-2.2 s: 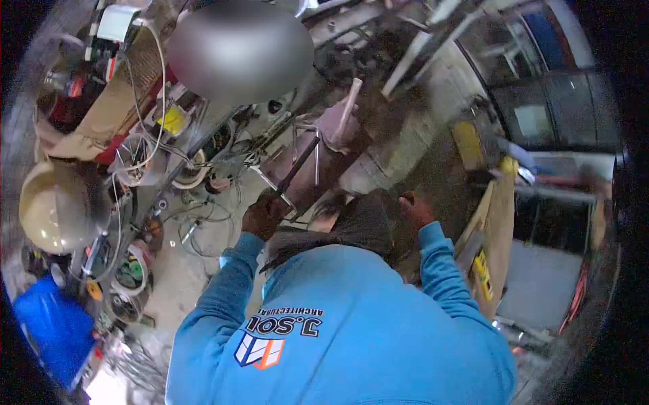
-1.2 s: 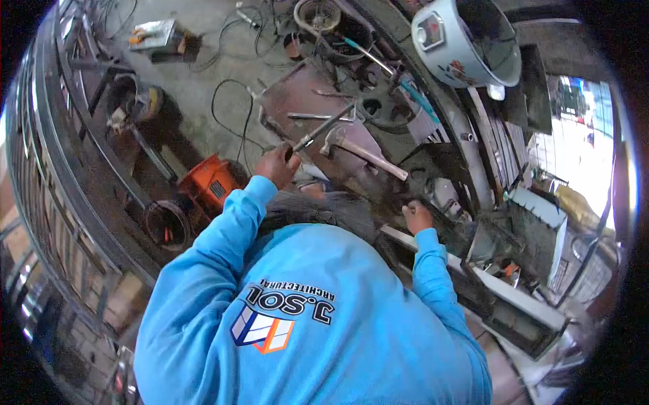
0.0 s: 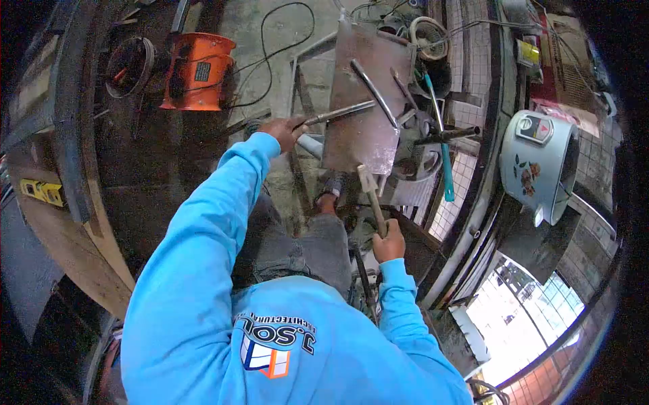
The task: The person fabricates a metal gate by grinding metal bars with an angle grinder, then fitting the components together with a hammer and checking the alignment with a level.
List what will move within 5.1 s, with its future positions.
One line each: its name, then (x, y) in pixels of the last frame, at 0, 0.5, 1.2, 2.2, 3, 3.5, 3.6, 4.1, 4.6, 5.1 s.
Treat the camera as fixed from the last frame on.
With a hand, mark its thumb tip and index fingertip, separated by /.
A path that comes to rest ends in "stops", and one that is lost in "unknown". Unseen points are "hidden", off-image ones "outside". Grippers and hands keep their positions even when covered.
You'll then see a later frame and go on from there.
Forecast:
claw hammer with wooden handle: (373, 198) (380, 206) (371, 186) (450, 184) (381, 190) (408, 187) (454, 261) (441, 251) (389, 192) (395, 189)
steel rod with short sleeve: (322, 117) (359, 150) (326, 137) (322, 151) (321, 151) (323, 145) (324, 145) (326, 153) (326, 157) (321, 151)
left hand: (304, 128)/(302, 123) (352, 156)/(339, 146) (313, 145)/(300, 145) (301, 159)/(298, 156) (316, 156)/(298, 153) (314, 150)/(299, 154) (314, 150)/(298, 153) (317, 161)/(299, 161) (320, 164)/(300, 162) (303, 162)/(295, 158)
right hand: (374, 232)/(383, 222) (372, 233)/(380, 227) (370, 209)/(375, 206) (395, 212)/(395, 205) (370, 212)/(381, 205) (388, 218)/(388, 215) (402, 242)/(399, 231) (389, 234)/(384, 230) (362, 207)/(370, 203) (373, 226)/(382, 220)

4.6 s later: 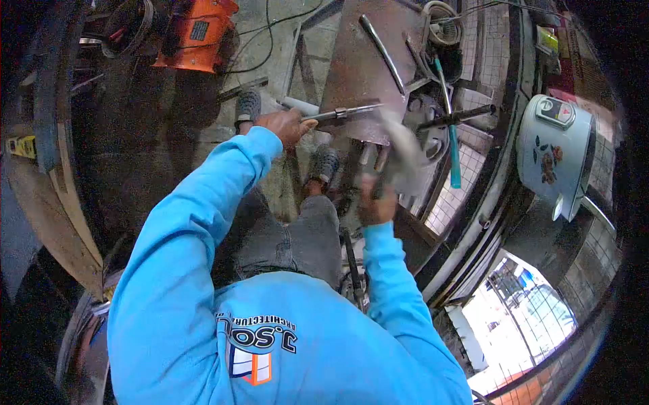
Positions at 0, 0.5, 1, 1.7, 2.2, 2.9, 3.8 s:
claw hammer with wooden handle: (393, 162) (413, 139) (376, 144) (384, 174) (376, 170) (366, 129) (408, 132)
steel rod with short sleeve: (322, 116) (317, 108) (313, 105) (380, 106) (419, 107) (363, 78) (317, 91)
left hand: (315, 123)/(292, 121) (295, 119)/(286, 115) (294, 111)/(289, 109) (373, 95)/(370, 87) (445, 45)/(436, 50) (346, 8)/(344, 18) (277, 35)/(280, 49)
right hand: (360, 178)/(369, 176) (377, 190)/(388, 188) (355, 170)/(369, 162) (369, 204)/(376, 204) (365, 200)/(372, 200) (356, 158)/(366, 158) (382, 168)/(383, 168)

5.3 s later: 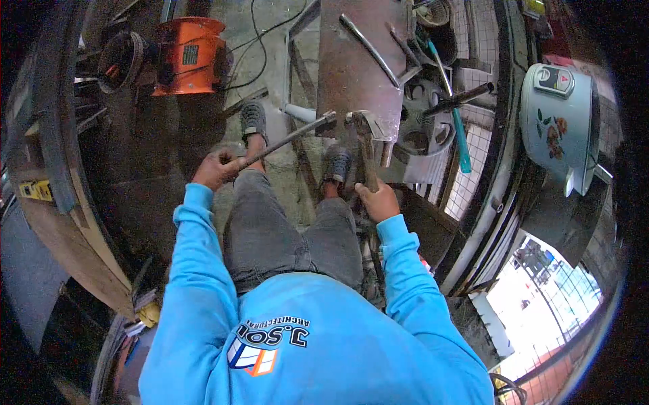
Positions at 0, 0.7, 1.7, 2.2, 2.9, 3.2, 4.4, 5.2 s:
claw hammer with wooden handle: (366, 150) (368, 154) (383, 125) (364, 129) (406, 142) (406, 142) (373, 116) (518, 170)
steel rod with short sleeve: (278, 145) (281, 128) (282, 115) (282, 117) (311, 167) (376, 248) (321, 188) (306, 87)
left hand: (244, 160)/(236, 166) (243, 137)/(237, 133) (264, 133)/(256, 130) (266, 132)/(260, 129) (287, 191)/(280, 189) (320, 269)/(318, 262) (295, 235)/(281, 225) (292, 105)/(282, 107)
right hand: (358, 185)/(369, 177) (360, 185)/(370, 176) (357, 156)/(366, 151) (351, 158)/(365, 142) (354, 127)/(353, 122) (448, 235)/(419, 223) (379, 146)/(399, 132) (424, 139)/(415, 129)

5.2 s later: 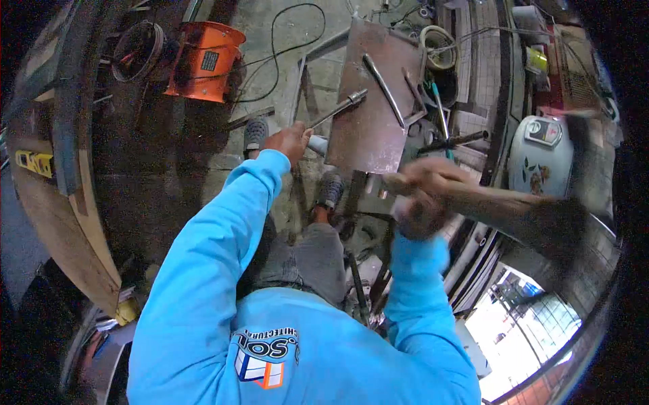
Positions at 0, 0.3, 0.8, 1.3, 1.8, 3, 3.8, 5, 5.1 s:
claw hammer with wooden handle: (502, 210) (428, 121) (377, 164) (460, 150) (382, 168) (419, 156) (391, 145) (378, 166) (378, 165)
left hand: (310, 132)/(299, 131) (308, 130)/(299, 129) (300, 129)/(295, 121) (310, 135)/(298, 131) (307, 140)/(299, 133) (294, 143)/(291, 136) (289, 131)/(283, 130) (322, 145)/(312, 134) (322, 146)/(312, 132)
right hand: (434, 183)/(426, 173) (402, 159)/(405, 163) (367, 187)/(375, 187) (407, 199)/(401, 181) (367, 194)/(374, 195) (394, 188)/(399, 185) (362, 170)/(371, 168) (364, 190)/(370, 193) (364, 191)/(371, 191)

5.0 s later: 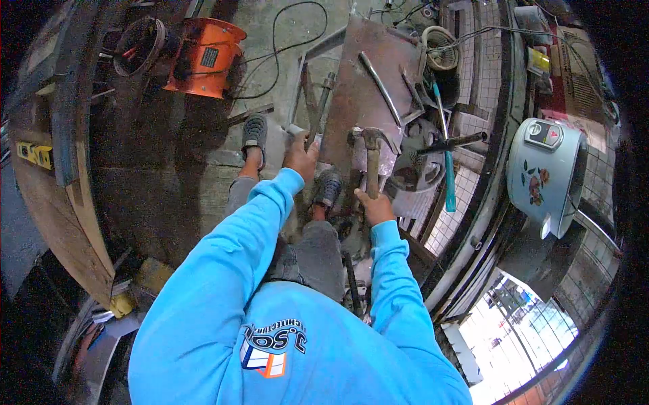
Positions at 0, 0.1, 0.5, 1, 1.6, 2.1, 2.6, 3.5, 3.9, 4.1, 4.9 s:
claw hammer with wooden handle: (372, 165) (373, 164) (373, 165) (372, 164) (358, 106) (368, 138) (403, 217) stops
steel rod with short sleeve: (317, 117) (317, 117) (321, 118) (322, 119) (309, 131) (294, 144) (388, 266) outside outside (339, 370) outside
left hand: (315, 142)/(306, 131) (316, 143)/(307, 129) (319, 144)/(311, 126) (320, 145)/(313, 126) (332, 151)/(330, 141) (287, 169)/(284, 151) (347, 290)/(339, 264) (363, 401)/(383, 348) (362, 356)/(374, 336) (317, 253)/(302, 253) (347, 391)/(331, 368)
right hand: (356, 189)/(364, 192) (357, 189)/(365, 190) (357, 192)/(365, 196) (360, 189)/(368, 190) (365, 138)/(376, 126) (363, 157)/(385, 147) (467, 250)/(443, 228) outside outside outside outside

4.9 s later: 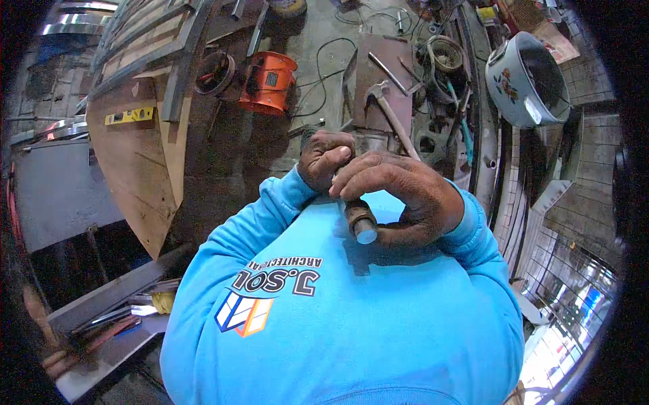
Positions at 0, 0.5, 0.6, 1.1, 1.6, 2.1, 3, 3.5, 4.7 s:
claw hammer with wooden handle: (391, 118) (391, 118) (391, 118) (383, 103) (396, 47) (386, 108) stops
steel rod with short sleeve: (354, 210) (348, 120) (341, 112) (352, 87) (355, 93) (349, 92) (369, 96) (366, 128) (340, 89)
left hand: (346, 148)/(340, 161) (331, 133)/(327, 144) (329, 129)/(322, 134) (344, 95)/(339, 101) (345, 102)/(341, 106) (341, 99)/(340, 110) (342, 126)/(357, 147) (342, 125)/(355, 167) (335, 113)/(335, 110)
right hand: (369, 231)/(352, 200) (396, 107)/(389, 99) (398, 118)/(409, 111) (392, 129)/(405, 122) (381, 80)/(380, 83) (389, 124)/(403, 122) (420, 66)/(391, 34) (411, 85)/(386, 68) (370, 86)/(369, 86)

